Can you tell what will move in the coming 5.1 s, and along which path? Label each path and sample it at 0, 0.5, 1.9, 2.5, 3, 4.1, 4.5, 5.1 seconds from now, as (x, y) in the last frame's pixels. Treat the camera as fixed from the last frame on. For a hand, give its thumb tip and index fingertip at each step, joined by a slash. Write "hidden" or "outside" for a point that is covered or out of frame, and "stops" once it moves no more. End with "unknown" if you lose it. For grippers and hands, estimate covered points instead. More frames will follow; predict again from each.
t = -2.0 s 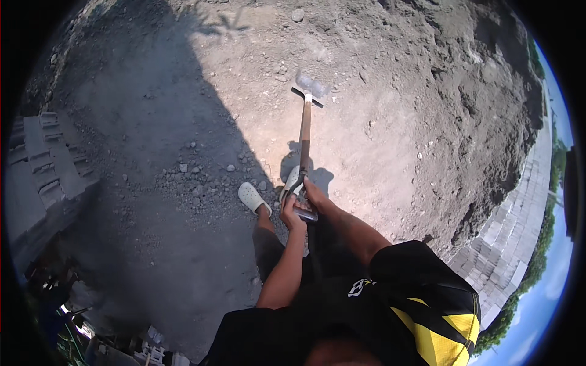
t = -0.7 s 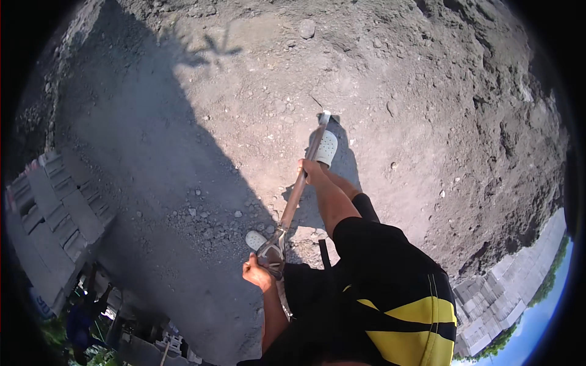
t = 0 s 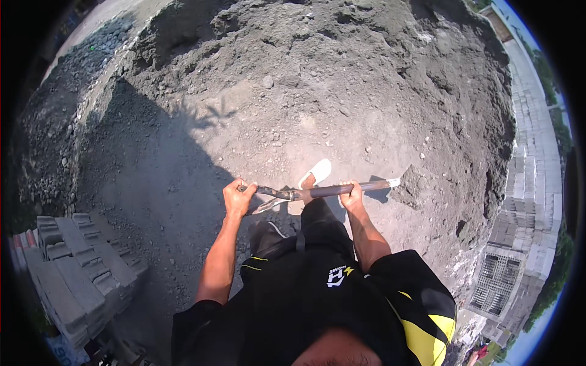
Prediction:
shovel with metal D-handle: (333, 190) (403, 304) (273, 211) (279, 162) (263, 125) (311, 159) (362, 313) (361, 268)
left hand: (257, 184)/(250, 191) (406, 244)/(398, 239) (290, 245)/(288, 243) (290, 223)/(295, 224) (249, 191)/(254, 196) (234, 143)/(225, 148) (378, 269)/(374, 256) (319, 227)/(319, 217)
right hand: (352, 180)/(353, 184) (409, 317)/(404, 319) (295, 224)/(299, 233) (296, 205)/(309, 208) (267, 147)/(269, 150) (313, 171)/(314, 176) (359, 319)/(356, 321) (374, 261)/(370, 267)

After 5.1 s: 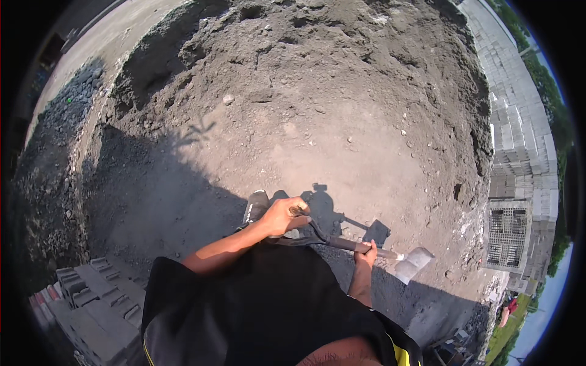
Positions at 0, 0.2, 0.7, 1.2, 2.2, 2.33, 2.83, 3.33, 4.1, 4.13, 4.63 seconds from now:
shovel with metal D-handle: (352, 245) (277, 178) (190, 47) (201, 22) outside outside outside (202, 57) (207, 38) (212, 38) (270, 146)
left hand: (308, 220)/(306, 212) (229, 199)/(226, 196) (193, 89)/(192, 89) (212, 50)/(212, 47) (195, 128)/(190, 131) (198, 95)/(194, 100) (201, 76)/(201, 80) (161, 109)/(161, 111) (138, 98)/(137, 99) (136, 96)/(135, 96) (234, 107)/(232, 104)
right hand: (372, 240)/(370, 246) (301, 173)/(303, 176) (211, 88)/(213, 92) (214, 49)/(219, 55) outside outside (270, 103)/(271, 113) (230, 78)/(237, 86) (210, 78)/(210, 80) (210, 78)/(210, 81) (305, 180)/(303, 180)

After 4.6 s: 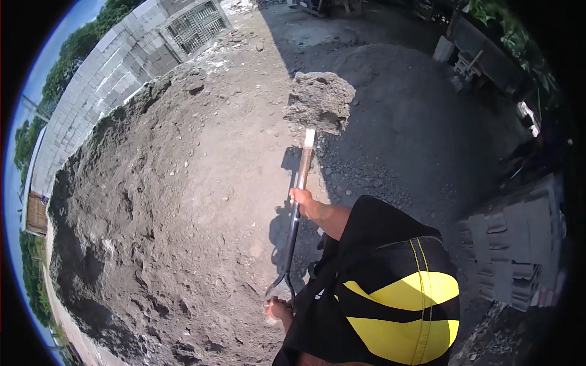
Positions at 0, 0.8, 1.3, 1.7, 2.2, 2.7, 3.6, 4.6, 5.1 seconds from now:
shovel with metal D-handle: (299, 199) (266, 155) outside outside outside outside outside (211, 362) (201, 306)
left hand: (277, 298)/(276, 302) (267, 274)/(267, 274) outside outside/(226, 365) (188, 365)/(187, 363) (228, 356)/(229, 355) (257, 344)/(259, 343) outside outside
right hand: (289, 193)/(291, 195) (285, 239)/(286, 239) (279, 334)/(279, 331) (228, 364)/(226, 359) outside/(187, 365) (237, 350)/(226, 349) (270, 249)/(273, 241) (251, 331)/(253, 330) (261, 286)/(263, 285)

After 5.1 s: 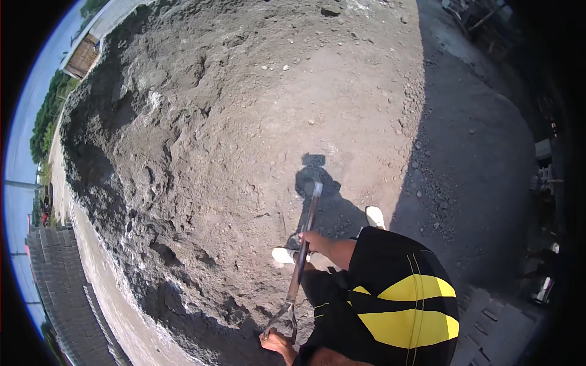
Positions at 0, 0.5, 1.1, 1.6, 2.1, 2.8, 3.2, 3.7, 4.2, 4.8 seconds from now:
shovel with metal D-handle: (305, 243) (499, 137) (361, 215) (285, 321) (206, 323) (203, 297) (235, 284) (254, 312) (256, 306) (267, 306)
left hand: (276, 330)/(273, 333) (498, 148)/(490, 124) (369, 266)/(348, 253) outside (227, 330)/(225, 332) (227, 314)/(225, 315) (280, 291)/(282, 288) (293, 336)/(293, 334) (302, 357)/(301, 358) outside
right hand: (296, 236)/(297, 236) (496, 119)/(492, 120) (333, 210)/(333, 210) (276, 311)/(275, 306) (230, 334)/(229, 326) (226, 315)/(228, 309) (283, 294)/(277, 282) (310, 313)/(296, 308) (253, 299)/(261, 289) (263, 301)/(265, 300)

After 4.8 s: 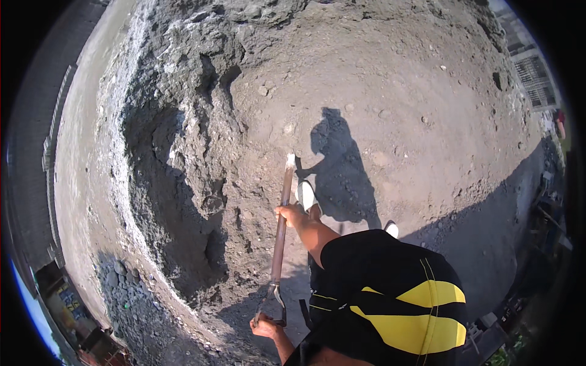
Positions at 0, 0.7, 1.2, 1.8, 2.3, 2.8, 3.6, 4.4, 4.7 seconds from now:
shovel with metal D-handle: (282, 220) (472, 252) (491, 291) (397, 290) (339, 251) (314, 198) (344, 214) (302, 223) (300, 228)
left hand: (264, 316)/(264, 319) (435, 233)/(435, 230) (504, 316)/(509, 304) outside/(383, 364) (340, 295)/(334, 291) (312, 235)/(312, 241) (365, 257)/(364, 255) (293, 297)/(292, 297) (291, 306)/(290, 308)
right hand: (276, 207)/(278, 208) (476, 242)/(473, 242) (486, 271)/(483, 269) (367, 265)/(366, 263) (342, 272)/(342, 267) (332, 213)/(329, 210) (373, 239)/(376, 232) (306, 208)/(318, 207) (293, 214)/(294, 215)

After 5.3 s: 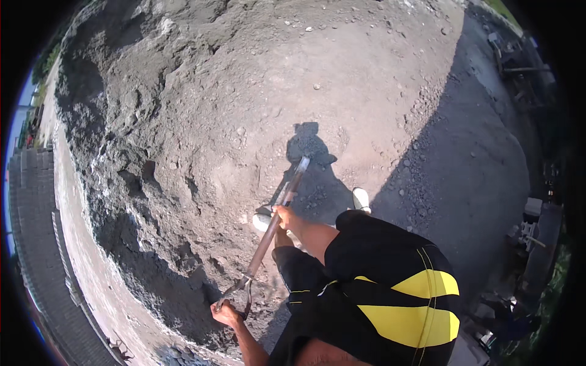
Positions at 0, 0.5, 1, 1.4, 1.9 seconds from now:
shovel with metal D-handle: (276, 221) (499, 182) (400, 173) (312, 287) (209, 299)
left hand: (225, 301)/(222, 303) (471, 168)/(470, 151) (437, 200)/(431, 177) outside (222, 309)/(218, 309)
right hand: (274, 206)/(275, 207) (509, 175)/(503, 175) (365, 155)/(364, 155) (292, 266)/(294, 264) (223, 303)/(232, 297)

